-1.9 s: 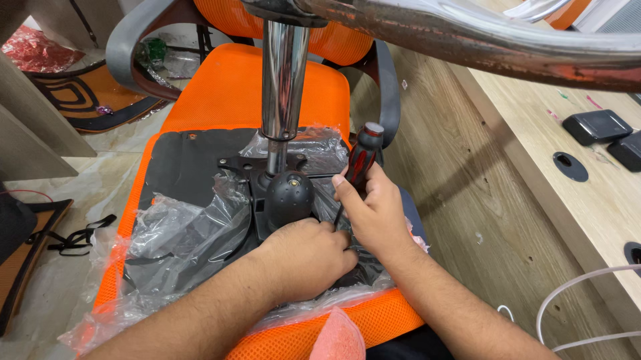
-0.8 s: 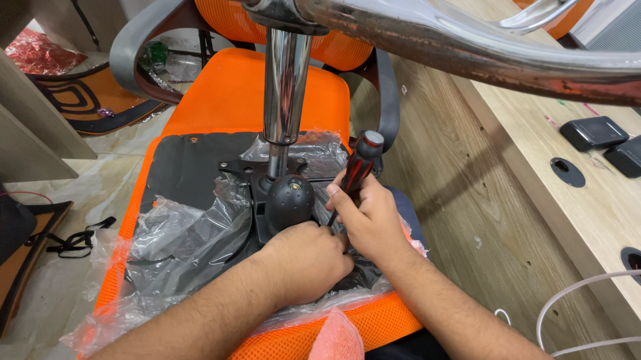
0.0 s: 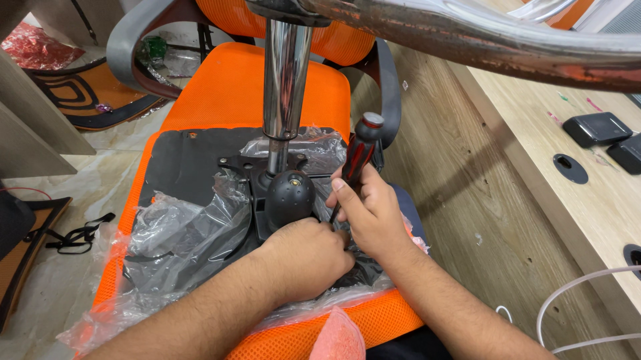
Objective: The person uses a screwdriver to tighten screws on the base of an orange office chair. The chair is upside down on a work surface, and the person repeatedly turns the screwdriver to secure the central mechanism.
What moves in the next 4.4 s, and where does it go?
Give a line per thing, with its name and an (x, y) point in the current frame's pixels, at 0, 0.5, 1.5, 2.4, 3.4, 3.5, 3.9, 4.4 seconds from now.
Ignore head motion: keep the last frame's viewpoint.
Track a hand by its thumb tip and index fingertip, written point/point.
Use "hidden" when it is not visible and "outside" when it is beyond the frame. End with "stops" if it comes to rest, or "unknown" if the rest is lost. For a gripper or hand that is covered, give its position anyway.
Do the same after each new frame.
red and black screwdriver: (353, 168) (324, 172) (354, 171) stops
right hand: (336, 179)/(336, 176) (324, 194)/(323, 187) (334, 191)/(340, 182) (339, 184)/(340, 184) stops

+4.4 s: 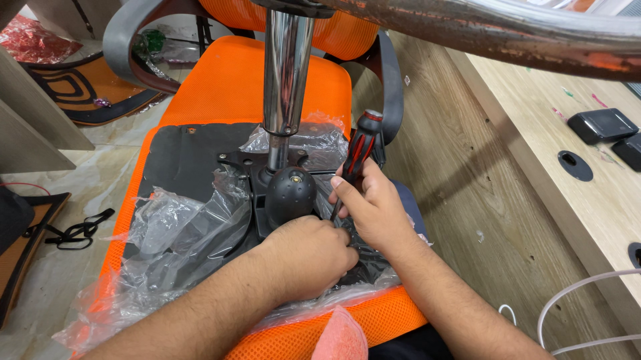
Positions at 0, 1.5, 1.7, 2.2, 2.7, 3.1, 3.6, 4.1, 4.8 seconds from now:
red and black screwdriver: (354, 165) (372, 168) (366, 169) (371, 167) (362, 170) (351, 171) stops
right hand: (336, 181)/(340, 176) (356, 172)/(357, 165) (348, 172)/(349, 166) (353, 172)/(356, 164) (347, 179)/(350, 169) (335, 183)/(340, 174) stops

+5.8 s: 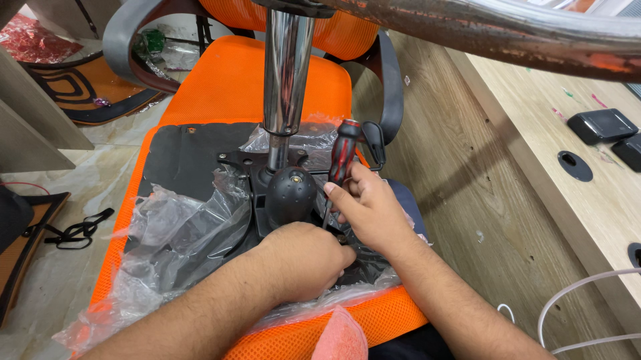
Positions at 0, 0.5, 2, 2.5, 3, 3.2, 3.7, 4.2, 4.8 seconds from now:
red and black screwdriver: (338, 173) (326, 173) (357, 173) (362, 174) (365, 174) (365, 173) (383, 177) (391, 182) (376, 176)
left hand: (329, 276)/(331, 269) (328, 274)/(331, 270) (331, 278)/(327, 269) (332, 277)/(335, 264) (332, 274)/(338, 261) (338, 273)/(347, 250) (335, 272)/(342, 259) (333, 271)/(343, 258) (340, 271)/(349, 257)
right hand: (327, 187)/(329, 178) (329, 198)/(328, 185) (357, 146)/(354, 140) (373, 154)/(361, 141) (376, 157)/(366, 145) (365, 157)/(364, 150) (376, 153)/(380, 157) (388, 153)/(393, 159) (387, 154)/(375, 149)

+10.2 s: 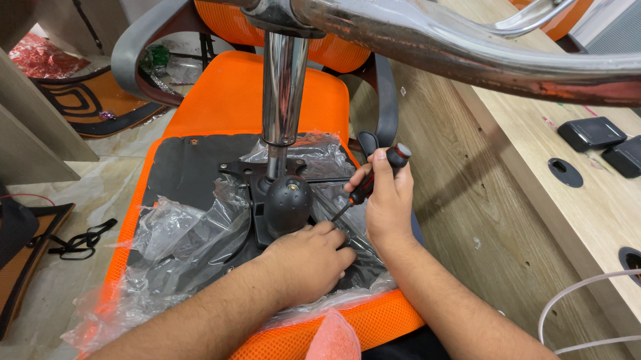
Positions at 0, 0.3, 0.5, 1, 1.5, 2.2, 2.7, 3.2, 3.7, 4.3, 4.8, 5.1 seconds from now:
red and black screwdriver: (368, 184) (367, 181) (366, 181) (369, 185) (360, 179) (356, 178) (361, 179) (361, 184) (373, 188) (389, 191) (393, 196) (403, 212)
left hand: (339, 275)/(341, 262) (337, 275)/(341, 262) (335, 275)/(340, 262) (332, 276)/(340, 264) (333, 276)/(341, 262) (337, 276)/(341, 263) (335, 278)/(340, 264) (335, 280)/(337, 267) (337, 278)/(340, 264) (349, 247)/(344, 227) (345, 254)/(347, 240) (347, 257)/(346, 243)
right hand: (381, 153)/(373, 159) (382, 160)/(371, 153) (380, 162)/(370, 151) (367, 154)/(369, 166) (370, 161)/(364, 156) (361, 158)/(357, 155) (375, 160)/(360, 156) (365, 160)/(363, 160) (373, 165)/(376, 169) (395, 180)/(395, 170) (405, 185)/(397, 165) (398, 179)/(414, 200)

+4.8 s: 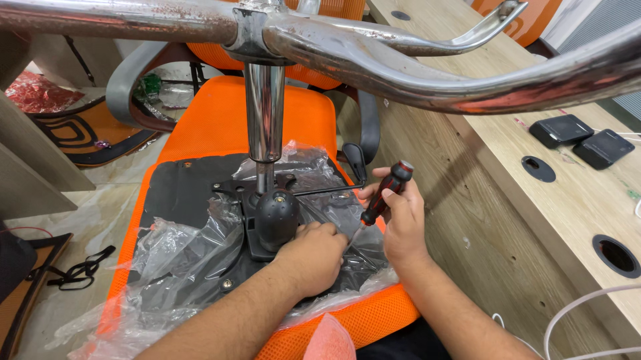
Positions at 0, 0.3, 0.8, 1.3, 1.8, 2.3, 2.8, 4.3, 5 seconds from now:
red and black screwdriver: (379, 203) (390, 217) (393, 218) (390, 215) (381, 212) (379, 211) (385, 208) (378, 210) (383, 218)
left hand: (338, 262)/(340, 249) (340, 265)/(339, 252) (339, 260)/(338, 247) (337, 261)/(347, 247) stops
right hand: (388, 191)/(379, 174) (383, 186)/(400, 206) (385, 196)/(393, 204) (393, 195)/(392, 197) (386, 203)/(390, 194) (385, 209)/(382, 185) (386, 202)/(386, 189) (369, 207)/(372, 202) (367, 209)/(371, 211)

